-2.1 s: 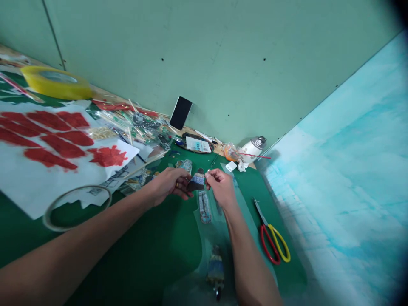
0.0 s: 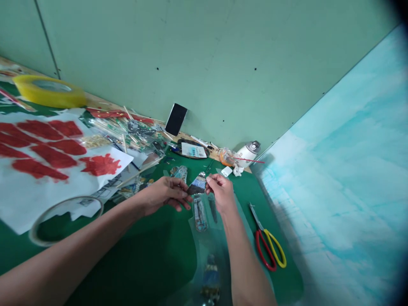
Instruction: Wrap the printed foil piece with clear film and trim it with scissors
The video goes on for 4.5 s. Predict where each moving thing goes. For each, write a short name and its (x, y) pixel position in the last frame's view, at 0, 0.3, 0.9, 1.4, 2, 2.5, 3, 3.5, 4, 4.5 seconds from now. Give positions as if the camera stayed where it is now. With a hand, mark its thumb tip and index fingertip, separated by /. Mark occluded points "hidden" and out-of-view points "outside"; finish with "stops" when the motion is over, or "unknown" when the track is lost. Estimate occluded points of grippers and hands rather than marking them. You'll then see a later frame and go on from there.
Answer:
left hand: (192, 196)/(187, 191) (194, 193)/(186, 191) (198, 191)/(188, 192) (195, 186)/(190, 192) (195, 185)/(189, 192) (196, 188)/(189, 191) (199, 192)/(190, 191) (196, 184)/(187, 187) (195, 192)/(190, 180) (196, 190)/(195, 169)

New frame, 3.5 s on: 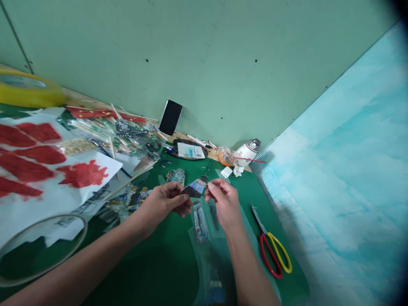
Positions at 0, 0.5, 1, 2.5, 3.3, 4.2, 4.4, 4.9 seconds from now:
dark printed foil cutout with blue pattern and white back: (196, 187) (192, 189) (193, 188) (193, 185) (194, 184) (191, 188) stops
left hand: (196, 194)/(185, 197) (195, 202)/(189, 188) (196, 201)/(193, 176) stops
right hand: (209, 184)/(208, 187) (205, 185)/(205, 188) (203, 185)/(205, 190) (205, 185)/(206, 191) (205, 186)/(207, 174) (206, 191)/(204, 191) (202, 197)/(199, 196) (200, 203)/(194, 201)

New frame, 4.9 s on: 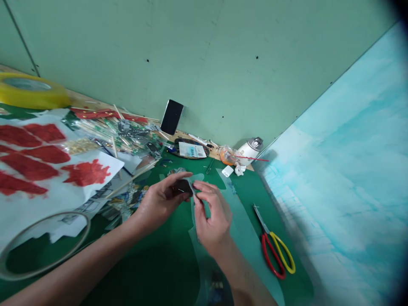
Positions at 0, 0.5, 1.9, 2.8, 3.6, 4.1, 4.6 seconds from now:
dark printed foil cutout with blue pattern and white back: (187, 186) (190, 190) (194, 189) (196, 188) stops
left hand: (190, 193)/(191, 175) (188, 192)/(191, 173) (196, 196)/(196, 192) (193, 194)/(196, 177) stops
right hand: (200, 201)/(193, 200) (203, 198)/(204, 198) (203, 187)/(206, 191) stops

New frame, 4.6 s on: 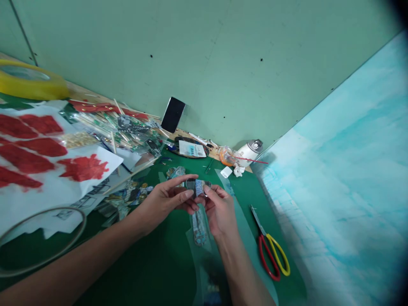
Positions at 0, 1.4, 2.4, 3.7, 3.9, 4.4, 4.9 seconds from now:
left hand: (195, 193)/(198, 177) (195, 196)/(199, 179) (191, 195)/(198, 180) (192, 196)/(199, 182) (193, 199)/(200, 183) (193, 197)/(200, 183) (202, 196)/(196, 204)
right hand: (205, 186)/(207, 190) (205, 186)/(208, 192) (207, 187)/(210, 191) (214, 182)/(212, 180) (202, 188)/(206, 182) (208, 186)/(210, 188) (198, 191)/(199, 193)

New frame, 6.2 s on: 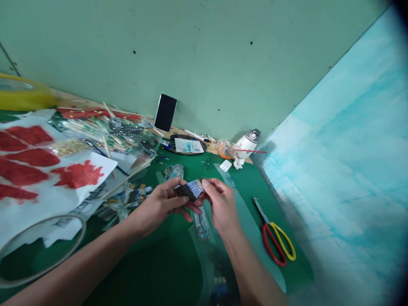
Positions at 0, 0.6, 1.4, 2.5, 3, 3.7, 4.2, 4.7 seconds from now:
dark printed foil cutout with blue pattern and white back: (191, 190) (191, 188) (194, 185) (185, 203) (186, 204) (187, 205) (196, 186) (195, 186)
left hand: (194, 198)/(192, 193) (194, 199)/(191, 191) (192, 202)/(198, 192) (187, 196)/(189, 175) (187, 191)/(187, 192) (186, 193)/(186, 190) (192, 197)/(191, 198) (196, 202)/(197, 203)
right hand: (203, 180)/(201, 187) (200, 184)/(204, 191) (202, 183)/(205, 189) (195, 202)/(192, 201) (195, 203)/(194, 203) (194, 205)/(194, 205) (202, 187)/(204, 185) (202, 185)/(203, 180)

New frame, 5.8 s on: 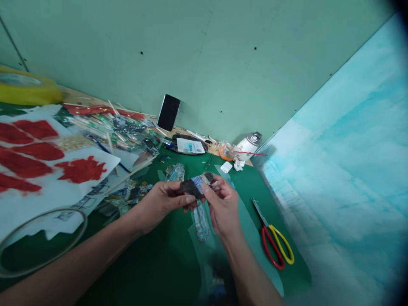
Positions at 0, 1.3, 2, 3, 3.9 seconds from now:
dark printed foil cutout with blue pattern and white back: (196, 185) (200, 188) (199, 194) (193, 190) (192, 186)
left hand: (196, 199)/(195, 202) (194, 189)/(187, 199) (196, 191)/(192, 202) (197, 191)/(190, 197) (193, 186)/(188, 195)
right hand: (202, 186)/(205, 177) (209, 180)/(205, 187) (209, 177)/(209, 194) (190, 188)/(196, 192) (205, 176)/(199, 193)

